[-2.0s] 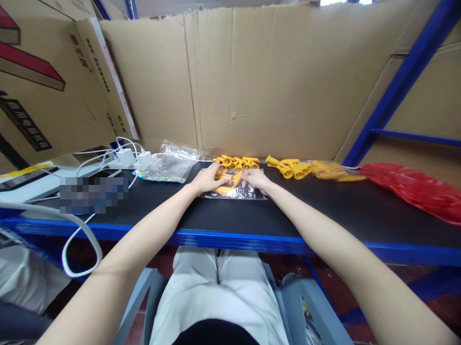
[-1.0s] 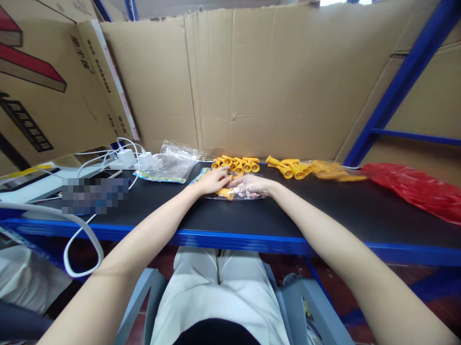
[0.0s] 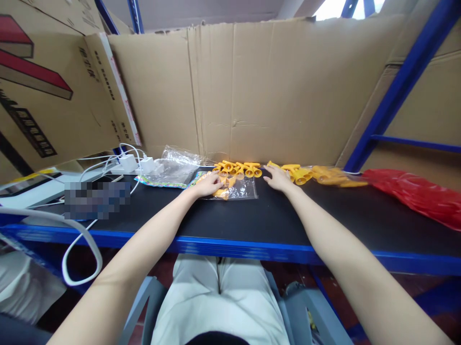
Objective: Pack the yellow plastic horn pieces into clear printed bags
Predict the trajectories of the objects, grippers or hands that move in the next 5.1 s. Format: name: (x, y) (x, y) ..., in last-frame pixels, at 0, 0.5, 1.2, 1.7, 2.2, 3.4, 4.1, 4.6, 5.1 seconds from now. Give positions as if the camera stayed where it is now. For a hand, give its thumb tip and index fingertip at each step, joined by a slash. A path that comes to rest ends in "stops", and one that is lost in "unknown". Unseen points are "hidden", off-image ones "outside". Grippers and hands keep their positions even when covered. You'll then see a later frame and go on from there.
yellow plastic horn: (256, 171) (256, 171) (256, 177) (259, 173) (250, 191) (244, 191) (236, 191) (235, 190) (230, 188)
left hand: (224, 183)/(217, 186) (225, 183)/(217, 186) (224, 183)/(218, 186) (215, 172)/(214, 179) (206, 166)/(208, 169) (211, 184)/(203, 189) (208, 186)/(204, 187) (207, 185)/(203, 186) (207, 178)/(204, 181)
right hand: (265, 177)/(264, 166) (258, 179)/(255, 169) (264, 181)/(255, 175) (257, 174)/(257, 167) (246, 194)/(246, 195) (246, 192)/(249, 193) (235, 192)/(239, 192) (249, 184)/(251, 186) (250, 192)/(250, 195)

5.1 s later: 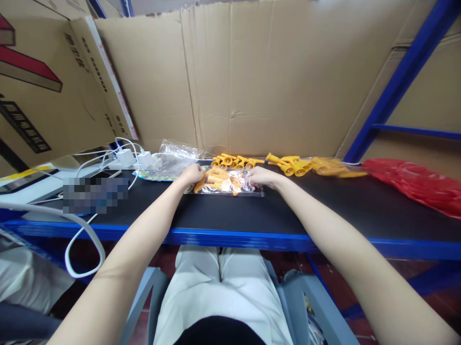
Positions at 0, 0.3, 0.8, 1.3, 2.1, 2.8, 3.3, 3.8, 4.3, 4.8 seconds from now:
left hand: (206, 171)/(203, 175) (204, 169)/(201, 171) (205, 177)/(203, 181) (209, 181)/(204, 181) (211, 181)/(206, 180) (209, 174)/(207, 177) (209, 176)/(205, 176) (206, 177)/(203, 179) (203, 180)/(203, 180) (212, 169)/(209, 169)
right hand: (249, 185)/(249, 188) (245, 185)/(243, 186) (235, 181)/(235, 181) (234, 182)/(232, 179) (244, 186)/(253, 189) (237, 186)/(235, 189) (236, 184)/(240, 187) (231, 180)/(238, 183) (235, 178)/(239, 177) (240, 183)/(237, 182)

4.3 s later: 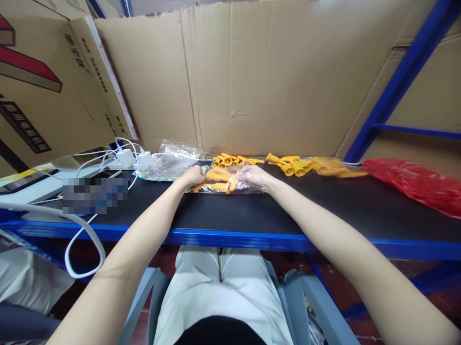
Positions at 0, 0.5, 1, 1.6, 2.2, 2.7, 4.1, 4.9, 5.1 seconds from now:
yellow plastic horn: hidden hidden (249, 164) (249, 164) (256, 169) (261, 172) (241, 172) (232, 173) (230, 175)
left hand: (203, 180)/(203, 180) (211, 169)/(209, 170) (211, 173)/(210, 174) (208, 173)/(207, 174) (208, 172)/(208, 174) (209, 172)/(208, 174) (212, 169)/(209, 172) (226, 167)/(225, 168) (227, 167)/(226, 168)
right hand: (235, 178)/(239, 177) (240, 183)/(237, 182) (266, 159)/(264, 157) (260, 170)/(254, 158) (256, 172)/(254, 168) (267, 174)/(261, 170) (244, 181)/(242, 178) (239, 178)/(237, 177) (235, 179)/(233, 177)

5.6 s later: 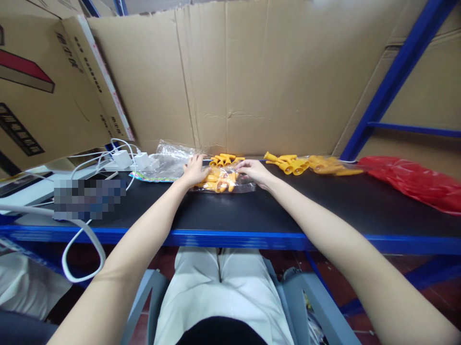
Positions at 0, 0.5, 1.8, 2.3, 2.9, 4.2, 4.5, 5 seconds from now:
clear printed bag: (221, 180) (220, 180) (230, 182) (233, 187) (231, 192) (230, 194) stops
left hand: (210, 167)/(209, 156) (207, 158)/(208, 159) (218, 172)/(214, 175) (223, 174)/(223, 172) (221, 175)/(217, 179) (216, 171)/(216, 172) (219, 170)/(219, 170) (220, 176)/(216, 171)
right hand: (237, 171)/(236, 170) (233, 175)/(238, 177) (251, 171)/(254, 174) (254, 171)/(254, 174) (248, 169)/(249, 172) unknown

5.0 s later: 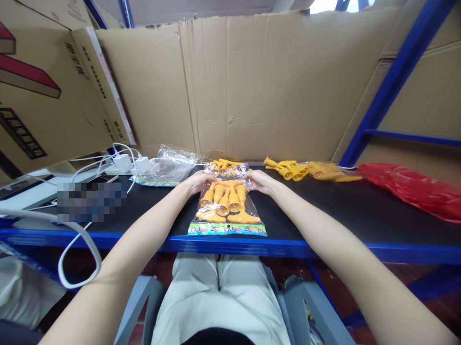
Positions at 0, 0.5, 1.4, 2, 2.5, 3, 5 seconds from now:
left hand: (219, 181)/(216, 176) (212, 179)/(212, 177) (209, 176)/(212, 173) (216, 178)/(213, 178) (211, 180)/(212, 177) (203, 175)/(212, 178) (207, 170)/(214, 168)

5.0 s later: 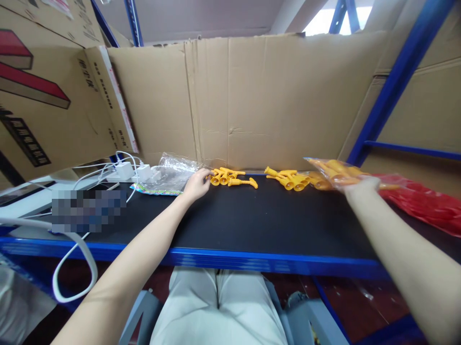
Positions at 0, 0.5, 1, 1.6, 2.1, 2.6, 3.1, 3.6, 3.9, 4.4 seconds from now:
clear printed bag: hidden hidden hidden (168, 175) (168, 175) (171, 173) (220, 162) (224, 176) (224, 173) (220, 174)
left hand: (208, 179)/(215, 177) (208, 180)/(215, 178) (207, 180)/(214, 177) (201, 180)/(204, 172) (185, 190)/(183, 183) (187, 181)/(181, 179) (210, 180)/(225, 176) (208, 191)/(217, 192) (206, 191)/(215, 192) (206, 190)/(214, 192)

